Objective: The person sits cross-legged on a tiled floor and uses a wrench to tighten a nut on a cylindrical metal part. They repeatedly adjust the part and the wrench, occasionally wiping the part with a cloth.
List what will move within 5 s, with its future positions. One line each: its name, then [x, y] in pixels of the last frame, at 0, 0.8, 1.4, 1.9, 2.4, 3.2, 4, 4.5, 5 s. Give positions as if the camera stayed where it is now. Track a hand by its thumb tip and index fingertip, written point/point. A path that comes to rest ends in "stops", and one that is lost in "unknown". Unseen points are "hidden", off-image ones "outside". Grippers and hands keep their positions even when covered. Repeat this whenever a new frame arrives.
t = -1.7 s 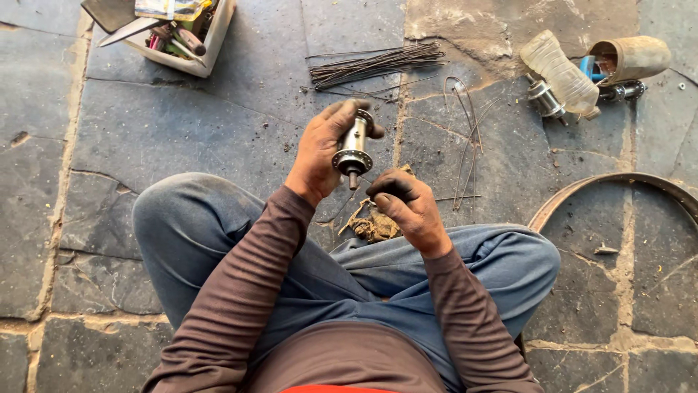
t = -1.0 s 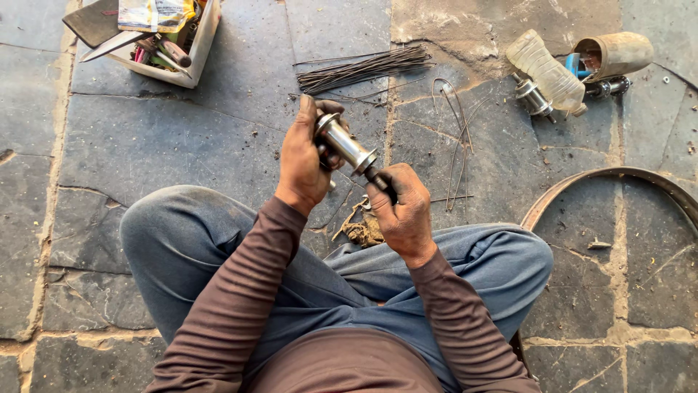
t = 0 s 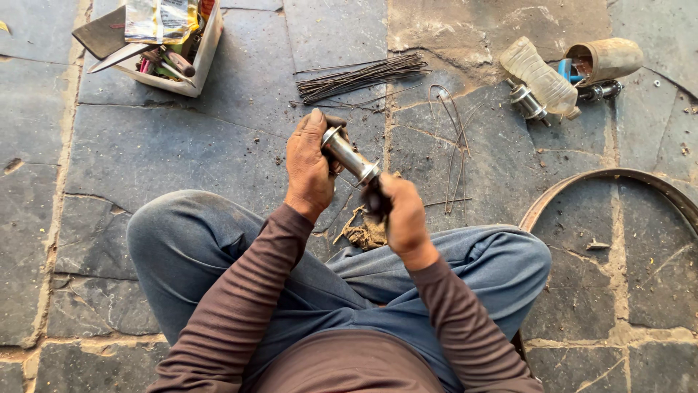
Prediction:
right hand: [383, 174]/[370, 188] [387, 175]/[372, 186] [384, 174]/[375, 180] [379, 179]/[369, 190] [374, 182]/[372, 184] stops

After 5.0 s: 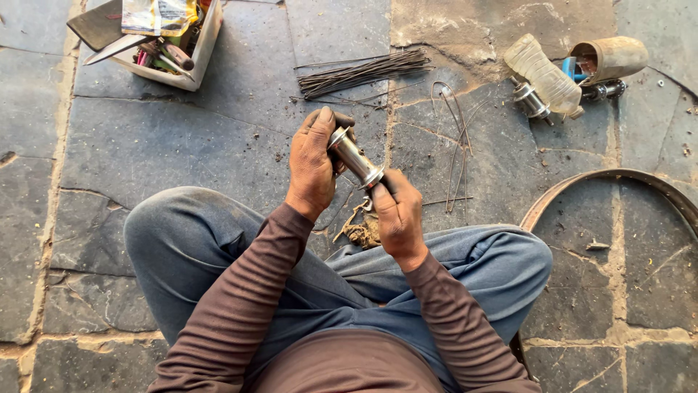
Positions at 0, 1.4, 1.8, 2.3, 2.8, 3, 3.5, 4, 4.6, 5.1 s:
chrome bicycle wheel hub: [357, 158] [363, 152] [369, 171] [424, 162] [416, 154] [391, 151] [350, 150] [331, 156] [334, 160] [335, 162]
silver open-ended wrench: [368, 203] [368, 203] [368, 203] [368, 203] [368, 203] [368, 203] [368, 203] [368, 203] [385, 179] [368, 202]
dirty tan rag: [366, 229] [366, 229] [366, 229] [366, 229] [366, 229] [366, 229] [366, 229] [366, 229] [375, 212] [397, 195]
left hand: [323, 111]/[347, 121] [361, 135]/[351, 105] [355, 131]/[370, 111] [373, 132]/[375, 149] [356, 126]/[373, 132] [340, 123]/[366, 115] [364, 127]/[308, 93] [324, 122]/[313, 121] stops
right hand: [375, 185]/[374, 182] [362, 177]/[375, 126] [381, 152]/[387, 133] [447, 153]/[455, 148] [426, 157]/[445, 140] [395, 162]/[417, 143] [347, 174]/[373, 145] [378, 169]/[380, 163] [373, 188]/[379, 180] [361, 209]/[351, 209]

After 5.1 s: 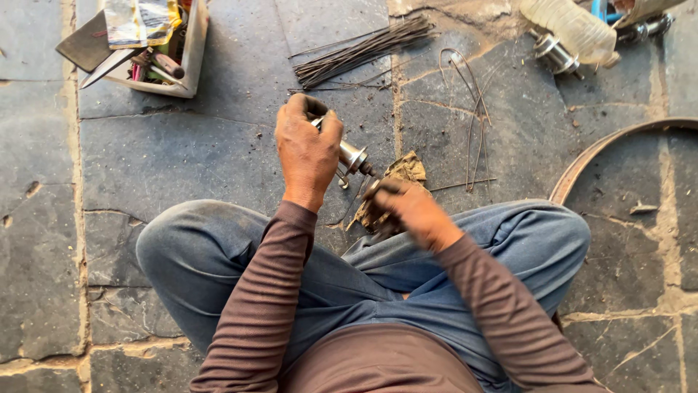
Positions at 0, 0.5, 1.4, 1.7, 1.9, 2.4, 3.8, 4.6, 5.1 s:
chrome bicycle wheel hub: [345, 152] [341, 155] [343, 159] [348, 176] [349, 173] [340, 160] [290, 254] [298, 275] [303, 289]
silver open-ended wrench: [376, 199] [357, 209] [409, 135] [381, 197] [386, 200] [408, 181] [356, 242] [338, 341] [339, 351]
left hand: [331, 113]/[319, 114] [327, 118]/[314, 120] [328, 120]/[316, 125] [337, 143]/[320, 124] [345, 137]/[335, 126] [326, 127]/[314, 120] [299, 260]/[286, 254] [301, 281]/[282, 282] [302, 296]/[287, 288]
right hand: [378, 195]/[367, 196] [354, 200]/[344, 198] [392, 163]/[381, 155] [365, 203]/[359, 196] [369, 204]/[363, 198] [371, 176]/[364, 186] [342, 262]/[334, 260] [330, 295]/[323, 327] [334, 290]/[319, 328]

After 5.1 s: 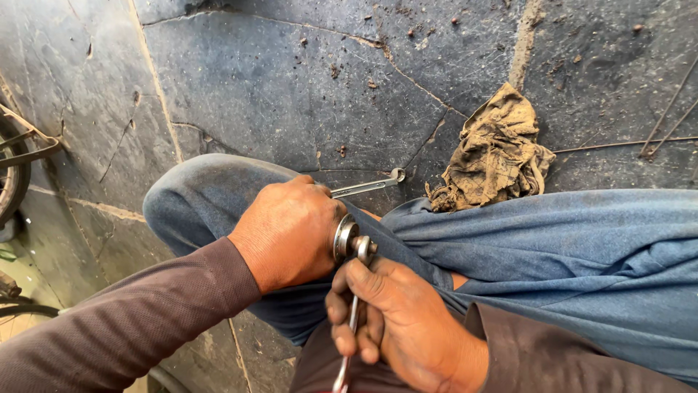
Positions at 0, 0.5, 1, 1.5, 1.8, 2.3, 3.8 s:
chrome bicycle wheel hub: [341, 237] [342, 223] [342, 215] [346, 169] [361, 159] [392, 125] [359, 138]
silver open-ended wrench: [352, 317] [375, 292] [371, 226] [411, 150] [427, 154] [430, 161] [436, 129]
left hand: [338, 245]/[325, 233] [343, 234]/[328, 228] [338, 227]/[328, 223] [352, 183]/[337, 182] [362, 173]/[350, 166] [384, 162]/[388, 151] [349, 176]/[355, 169]
right hand: [357, 261]/[338, 289] [356, 257]/[357, 276] [380, 247]/[372, 236] [411, 159]/[413, 150] [403, 159]/[398, 153] [426, 115]/[401, 149] [428, 129]/[428, 135]

